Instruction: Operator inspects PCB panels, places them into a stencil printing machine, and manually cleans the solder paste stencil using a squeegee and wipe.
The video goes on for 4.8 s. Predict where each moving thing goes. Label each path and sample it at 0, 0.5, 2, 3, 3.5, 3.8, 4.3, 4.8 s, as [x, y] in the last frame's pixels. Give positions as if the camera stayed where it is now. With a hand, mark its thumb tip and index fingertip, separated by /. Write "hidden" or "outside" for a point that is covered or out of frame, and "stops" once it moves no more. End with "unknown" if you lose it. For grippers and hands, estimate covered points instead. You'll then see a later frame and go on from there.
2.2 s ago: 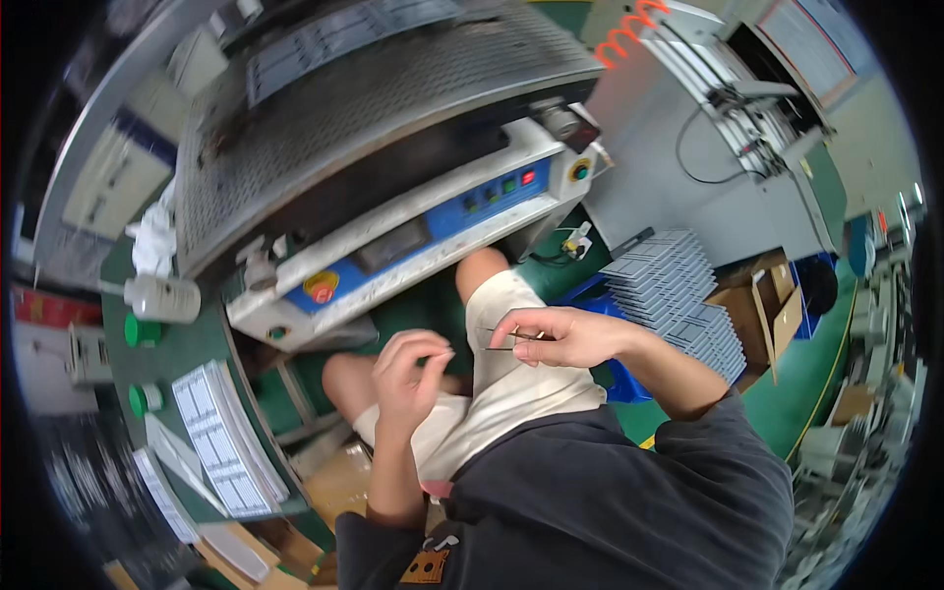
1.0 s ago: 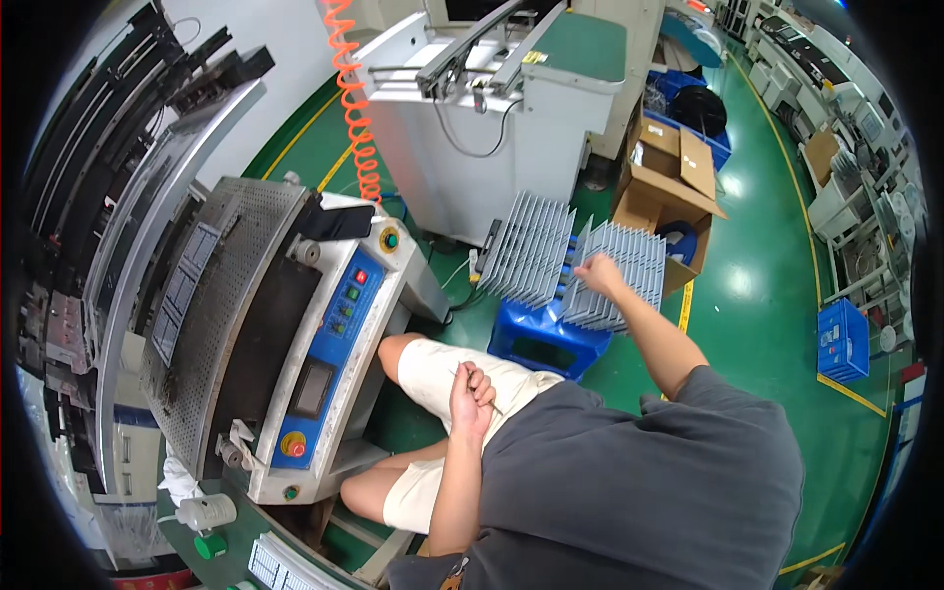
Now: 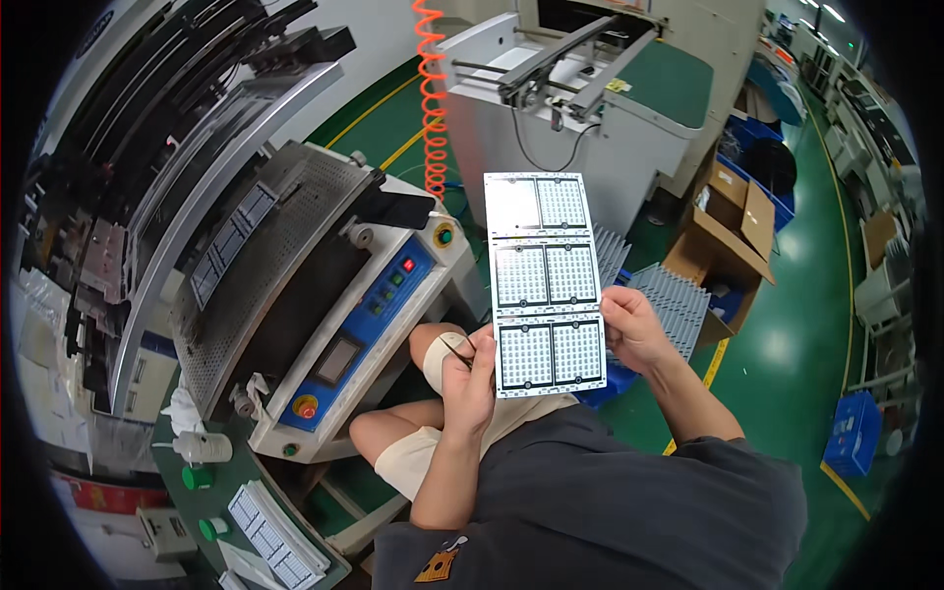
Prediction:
thin metal tweezers: [460, 351] [453, 327] [434, 380] [362, 365] stops
white PCB panel with black grid: [544, 285] [492, 202] [446, 80] stops
left hand: [487, 333]/[505, 314] [470, 310]/[489, 295] [434, 358]/[450, 355] [423, 407]/[435, 400] [425, 412]/[433, 409] [430, 409]/[436, 406] [437, 410]/[441, 408] [448, 407]/[450, 406]
right hand: [601, 295]/[586, 305] [586, 276]/[559, 284] [536, 159]/[515, 168] [382, 346]/[379, 340] [443, 298]/[444, 288] [444, 266]/[465, 239] [441, 267]/[458, 232] [430, 372]/[424, 367]

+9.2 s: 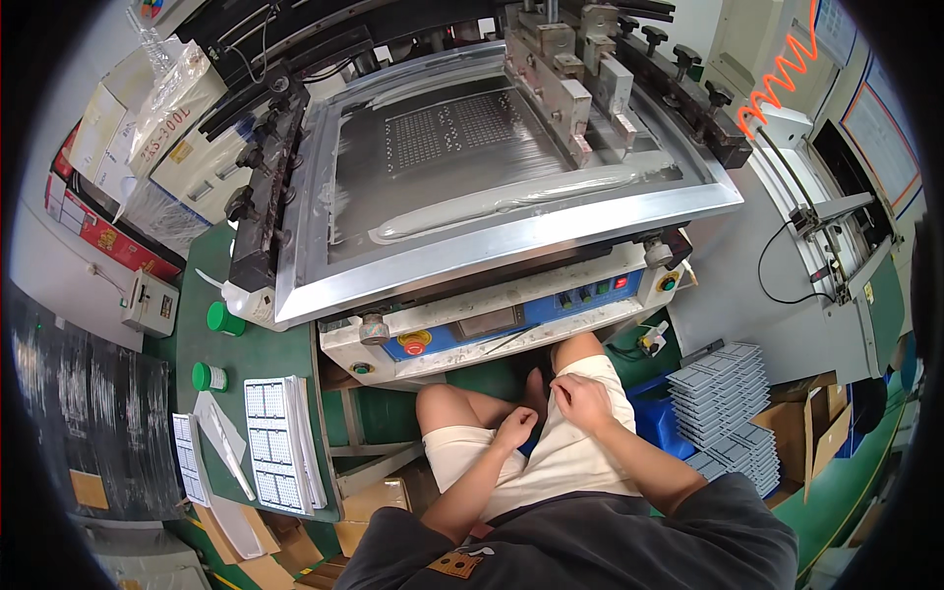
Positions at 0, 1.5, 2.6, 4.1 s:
white PCB panel with black grid: hidden hidden [724, 438] [700, 386]
left hand: [534, 414]/[534, 414] [533, 416]/[533, 415] [532, 409]/[533, 407] [635, 441]/[647, 405]
right hand: [560, 389]/[559, 387] [560, 390]/[561, 387] [727, 455]/[728, 463] [715, 449]/[697, 447]

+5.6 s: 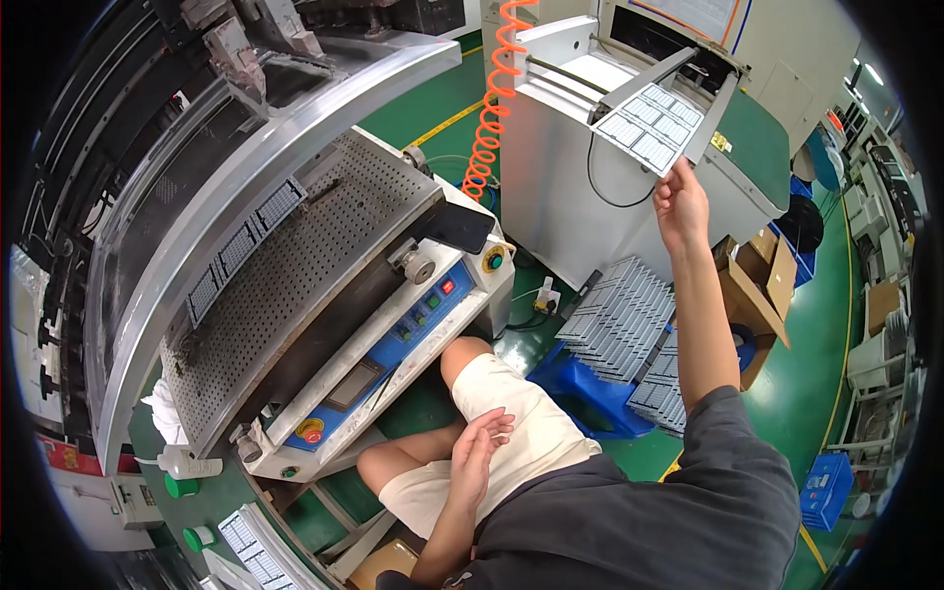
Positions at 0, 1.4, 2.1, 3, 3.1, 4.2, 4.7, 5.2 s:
white PCB panel with black grid: [651, 127] hidden hidden hidden hidden [676, 77] stops
white PCB panel with black grid: [243, 248] [243, 248] hidden hidden hidden [223, 261] [267, 324] [269, 323]
white PCB panel with black grid: [260, 552] [283, 561] [351, 512] [347, 494] [345, 481] [448, 456] [433, 457] [240, 328]
left hand: [481, 430]/[499, 413] [324, 585]/[303, 580] outside [389, 564]/[377, 546] [391, 556]/[382, 536] [413, 527]/[426, 513] [368, 534]/[382, 516] [201, 438]/[208, 413]
right hand: [676, 161]/[663, 169] [300, 565]/[299, 561] [351, 518]/[334, 498] [373, 480]/[357, 460] [377, 476]/[361, 454] [232, 251]/[217, 210] [320, 336]/[244, 267] [299, 251]/[306, 211]

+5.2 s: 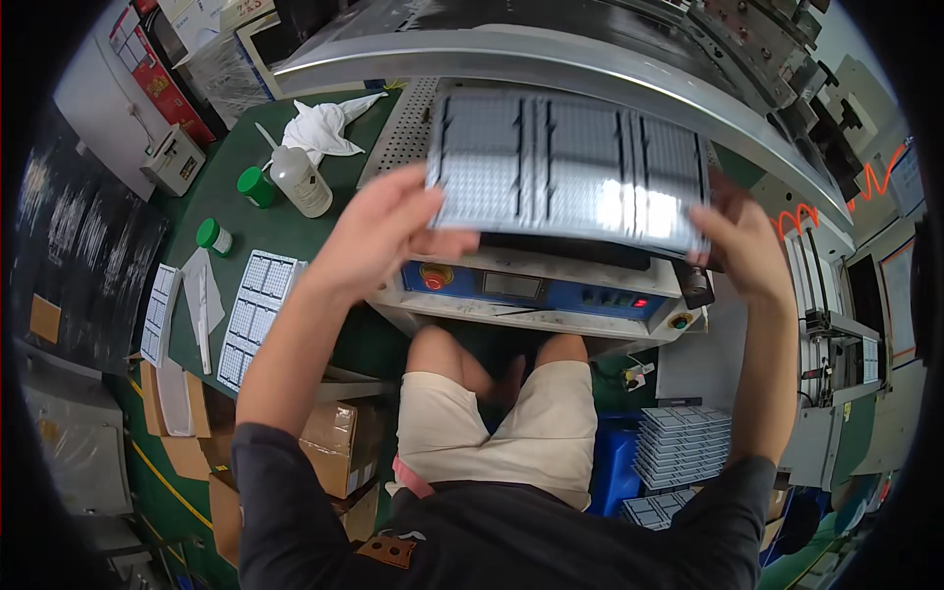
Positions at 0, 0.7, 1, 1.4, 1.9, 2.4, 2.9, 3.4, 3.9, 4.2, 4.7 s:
white PCB panel with black grid: [585, 194] [594, 198] [594, 198] [594, 198] [594, 198] [600, 200] [599, 249] [578, 362] [594, 412] [601, 403] [589, 404]
white PCB panel with black grid: [568, 170] [587, 116] [592, 120] [587, 124] [577, 117] [587, 106] [587, 106] hidden hidden hidden hidden
left hand: [438, 189]/[455, 180] [503, 97]/[491, 88] [508, 102]/[487, 94] [502, 103]/[483, 82] [490, 108]/[469, 90] [547, 231]/[560, 237] [522, 274]/[535, 276] [534, 418]/[545, 399] [512, 411]/[548, 395] [535, 421]/[565, 398] [510, 427]/[540, 402]
right hand: [696, 202]/[688, 175] [660, 134]/[668, 121] [662, 144]/[676, 140] [661, 132]/[670, 120] [684, 135]/[691, 119] [656, 340]/[673, 335] [651, 325]/[679, 328] [594, 427]/[593, 396] [642, 427]/[624, 401] [642, 423]/[620, 403] [628, 437]/[607, 415]

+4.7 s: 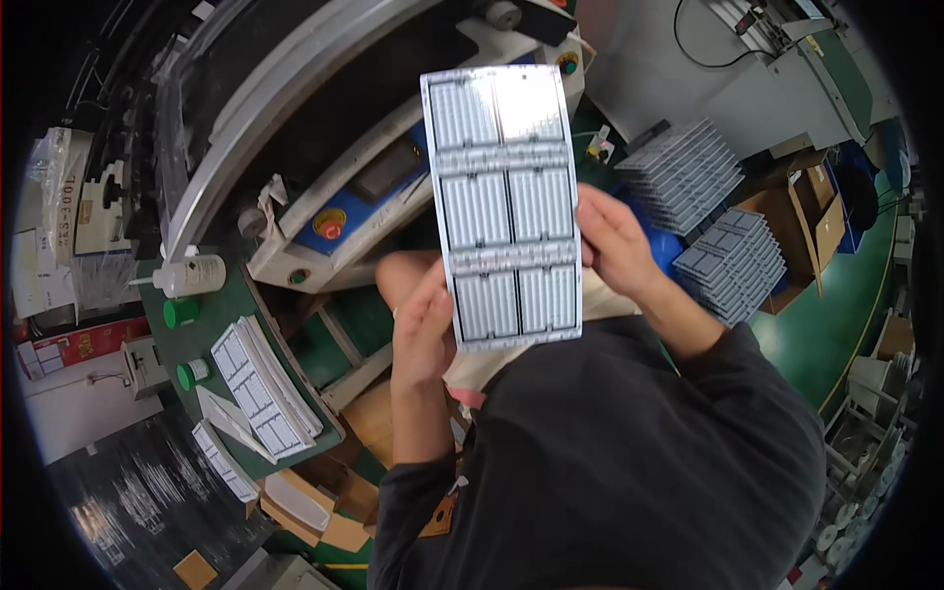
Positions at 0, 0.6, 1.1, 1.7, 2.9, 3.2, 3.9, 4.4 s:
white PCB panel with black grid: [506, 206] [561, 216] [725, 232] [717, 240] hidden hidden hidden hidden
white PCB panel with black grid: [261, 388] [261, 388] [261, 388] [261, 388] [259, 387] [267, 385] [290, 377] [357, 321]
left hand: [442, 292]/[462, 244] [489, 257]/[507, 234] [455, 256]/[461, 248] [471, 264]/[476, 255] [265, 390]/[244, 389] [284, 393]/[263, 395] [311, 415]/[292, 405] [317, 413]/[305, 404]
right hand: [580, 206]/[542, 202] [620, 228]/[592, 230] [735, 240]/[726, 250] [704, 217]/[697, 221] [489, 309]/[464, 295] [485, 316]/[467, 304] [324, 373]/[320, 365] [351, 329]/[340, 319]

